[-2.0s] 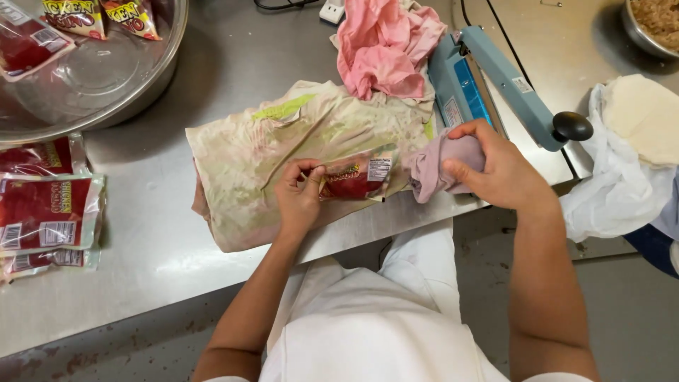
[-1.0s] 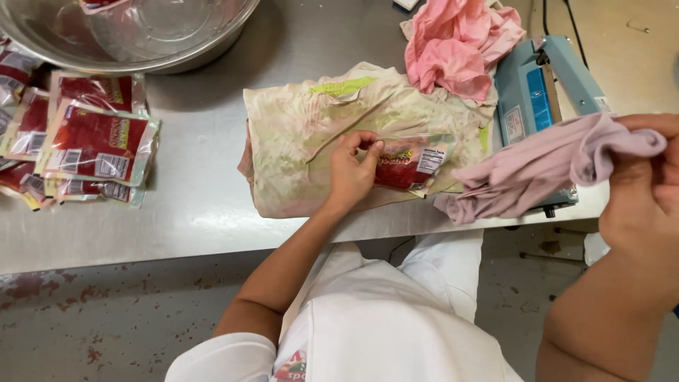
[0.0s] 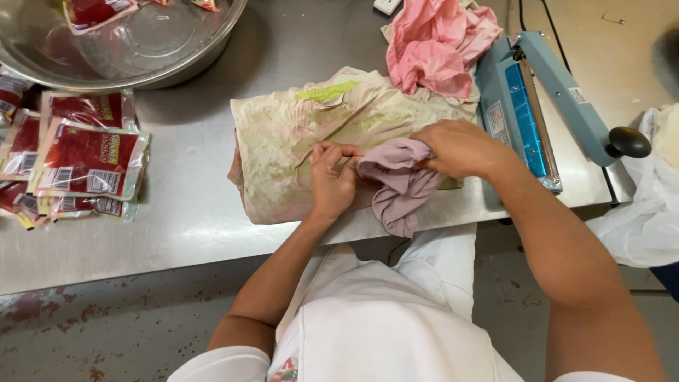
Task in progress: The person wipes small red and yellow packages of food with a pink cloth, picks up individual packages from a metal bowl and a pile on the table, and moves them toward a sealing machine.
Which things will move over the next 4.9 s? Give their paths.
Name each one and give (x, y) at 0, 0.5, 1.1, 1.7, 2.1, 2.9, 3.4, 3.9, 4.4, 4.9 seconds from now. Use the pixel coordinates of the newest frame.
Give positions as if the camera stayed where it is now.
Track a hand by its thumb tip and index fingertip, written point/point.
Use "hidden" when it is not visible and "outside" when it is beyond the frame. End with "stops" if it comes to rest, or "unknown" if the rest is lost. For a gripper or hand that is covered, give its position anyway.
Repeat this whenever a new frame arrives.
lilac wiping cloth: (401, 180) (464, 51) (430, 99) stops
red and yellow chicken packet: (399, 177) (392, 169) (394, 169) (393, 175) (388, 169) (382, 179) (440, 205) (507, 160) (504, 120) (487, 124)
blue heat sealer arm with black knob: (568, 98) (568, 98) (568, 98) (568, 98) (568, 98) (568, 98) (568, 98) (568, 98) (568, 98) (543, 105)
left hand: (361, 156)/(361, 156) (363, 156)/(364, 157) (359, 161)/(360, 161) (358, 156)/(359, 155) (353, 155)/(355, 154) (354, 168)/(346, 161) (412, 187)/(434, 176) (492, 156)/(483, 139) (491, 125)/(475, 105) (484, 131)/(469, 108)
right hand: (416, 169)/(418, 153) (453, 107)/(482, 40) (437, 160)/(433, 158) (438, 173)/(435, 167) (467, 187)/(473, 173) (400, 173)/(407, 177) (483, 195)/(481, 198) (561, 153)/(563, 142) (640, 85)/(630, 82) (565, 158)/(568, 136)

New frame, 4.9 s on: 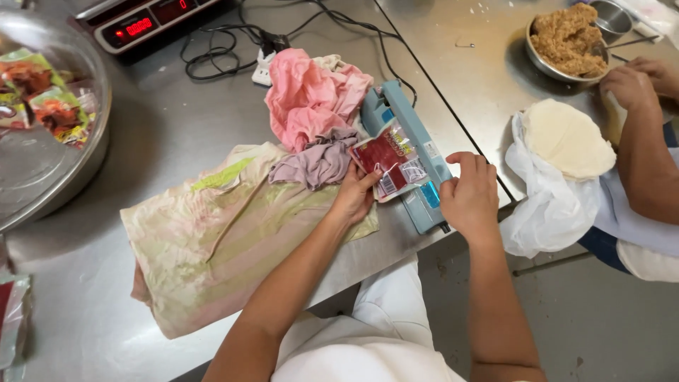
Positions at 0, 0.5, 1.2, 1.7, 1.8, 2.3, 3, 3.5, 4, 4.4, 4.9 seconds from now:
lilac wiping cloth: (313, 162) (313, 162) (313, 162) (313, 162) (313, 162) (313, 162) (313, 162) (307, 199) (377, 165) (266, 225) (280, 245)
red and yellow chicken packet: (388, 161) (389, 161) (396, 155) (392, 163) (391, 161) (394, 160) (261, 252) (241, 256) (241, 256) (244, 226) (249, 232)
blue heat sealer arm with black knob: (420, 143) (422, 142) (429, 131) (422, 145) (422, 144) (424, 142) (427, 133) stops
left hand: (384, 171)/(367, 151) (377, 167)/(365, 152) (381, 163)/(365, 149) (376, 162)/(365, 150) (375, 161)/(366, 149) (378, 163)/(372, 146) (248, 258)/(199, 206) (261, 179)/(282, 162) (312, 265)/(316, 233) (232, 267)/(230, 269) (230, 272)/(227, 276)
right hand: (453, 185)/(450, 165) (453, 189)/(451, 175) (465, 167)/(465, 152) (460, 186)/(455, 180) (459, 186)/(455, 181) (465, 183)/(454, 180) (355, 201)/(351, 195) (307, 204)/(330, 169) (380, 158)/(400, 142) (238, 270)/(230, 252) (275, 283)/(265, 263)

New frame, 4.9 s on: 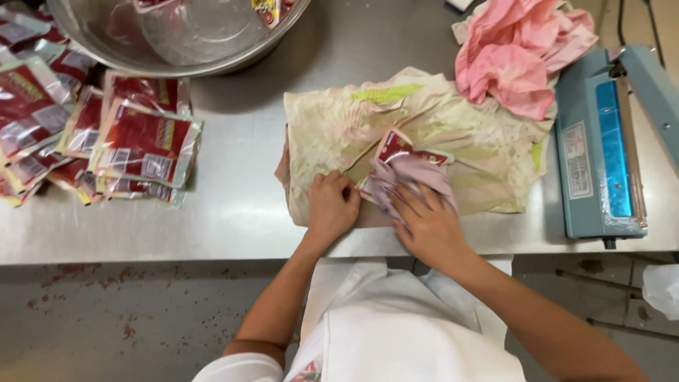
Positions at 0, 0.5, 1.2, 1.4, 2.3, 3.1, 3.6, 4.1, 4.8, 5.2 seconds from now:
lilac wiping cloth: (414, 183) (408, 164) (461, 141) (444, 196) (498, 184) (502, 201) (485, 201) (485, 201) (494, 171) (408, 162)
red and yellow chicken packet: (401, 157) (392, 147) (403, 170) (404, 167) (401, 166) (399, 164) (398, 163) (396, 168) (404, 170) (376, 144)
left hand: (357, 188)/(353, 191) (358, 188)/(354, 191) (359, 185)/(354, 190) (359, 185)/(353, 190) (422, 212)/(418, 199) (407, 210)/(410, 200) (419, 194)/(411, 203) (414, 197)/(407, 205) (374, 178)/(364, 170) (350, 185)/(343, 187)
right hand: (397, 216)/(394, 193) (375, 190)/(370, 168) (443, 175)/(446, 148) (426, 223)/(421, 195) (464, 198)/(480, 168) (458, 203)/(476, 187) (441, 203)/(439, 187) (430, 216)/(424, 206) (505, 154)/(496, 138) (366, 169)/(364, 156)

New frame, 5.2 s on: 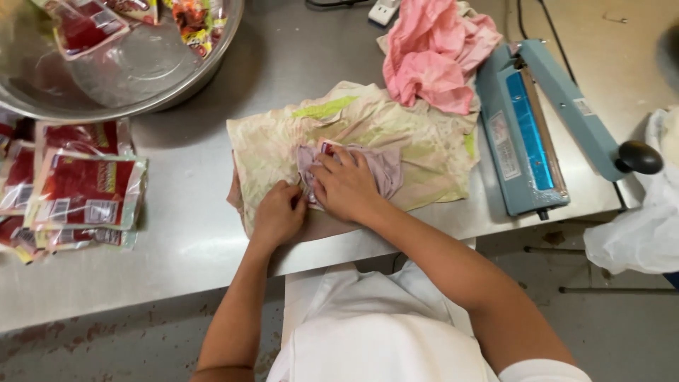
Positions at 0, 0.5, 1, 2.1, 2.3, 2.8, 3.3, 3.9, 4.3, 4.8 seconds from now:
lilac wiping cloth: (355, 172) (388, 161) (350, 169) (404, 175) (406, 182) (478, 168) stops
red and yellow chicken packet: (327, 159) (339, 182) hidden (90, 192) stops
red and yellow chicken packet: hidden outside outside outside outside outside (184, 1) (380, 199) (384, 183) (391, 178)
left hand: (305, 203)/(299, 206) (304, 200)/(297, 206) (300, 199)/(294, 203) outside (134, 37)/(134, 33) (174, 19)/(163, 7) outside (386, 173)/(393, 172) (394, 161)/(396, 164) (367, 195)/(372, 181)
right hand: (316, 185)/(313, 173) (372, 170)/(376, 157) (307, 196)/(304, 182) (391, 200)/(388, 187) (398, 197)/(393, 189) (411, 191)/(409, 172) (414, 209)/(415, 202) (405, 195)/(402, 177) (396, 189)/(400, 183) (415, 174)/(417, 176)

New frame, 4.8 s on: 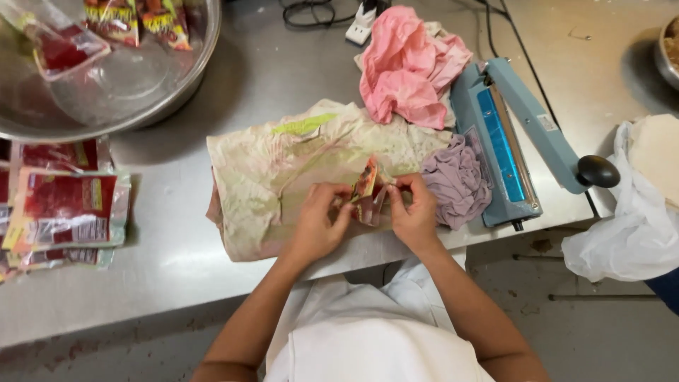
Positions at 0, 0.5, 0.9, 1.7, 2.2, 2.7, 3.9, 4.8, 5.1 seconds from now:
lilac wiping cloth: (457, 180) (457, 180) (457, 180) (457, 180) (443, 183) (469, 188) (392, 214) (337, 208) (366, 207)
red and yellow chicken packet: (368, 193) (367, 191) (368, 193) (361, 202) (358, 195) (358, 195) (354, 212) (344, 210) (341, 210)
left hand: (346, 210)/(349, 196) (334, 192)/(335, 190) (325, 185)/(328, 186) (317, 191)/(320, 192) (323, 191)/(323, 183) (325, 187)/(324, 192) (336, 198)/(337, 201) (326, 203)/(327, 207) (332, 198)/(332, 200)
right hand: (392, 188)/(394, 190) (402, 183)/(401, 179) (409, 183)/(412, 185) (403, 184)/(403, 188) (435, 179)/(443, 152) (481, 197)/(475, 172) (407, 206)/(406, 187) (344, 215)/(333, 186) (386, 198)/(377, 189)

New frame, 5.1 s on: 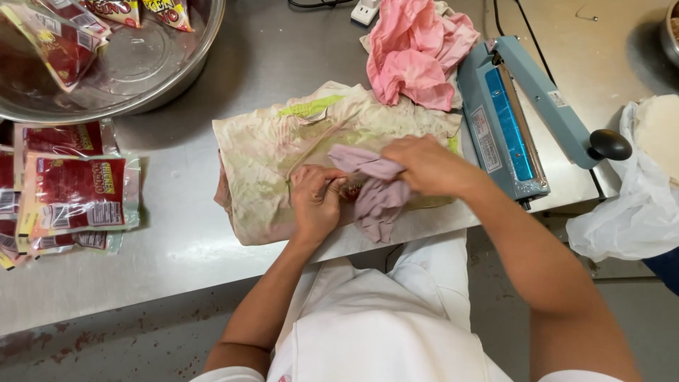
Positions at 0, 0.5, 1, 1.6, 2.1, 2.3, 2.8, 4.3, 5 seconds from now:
lilac wiping cloth: (373, 189) (414, 102) (395, 122) stops
red and yellow chicken packet: (352, 188) (376, 188) (379, 178) (497, 161) (486, 124) (482, 124) stops
blue heat sealer arm with black knob: (546, 102) (546, 102) (546, 102) (546, 102) (546, 102) (534, 104) (525, 107) stops
left hand: (343, 176)/(343, 178) (342, 177)/(344, 178) (324, 167)/(316, 150) (470, 164)/(465, 148) (469, 136)/(447, 112) (468, 137)/(447, 111) (466, 134)/(447, 115) (466, 124)/(452, 111) (477, 124)/(458, 110)
right hand: (396, 178)/(387, 169) (381, 148)/(402, 103) (399, 173)/(404, 178) (545, 147)/(547, 154) (637, 86)/(623, 85) (577, 117)/(593, 91) (556, 162)/(557, 146) (559, 160)/(557, 157) (562, 160)/(562, 156)

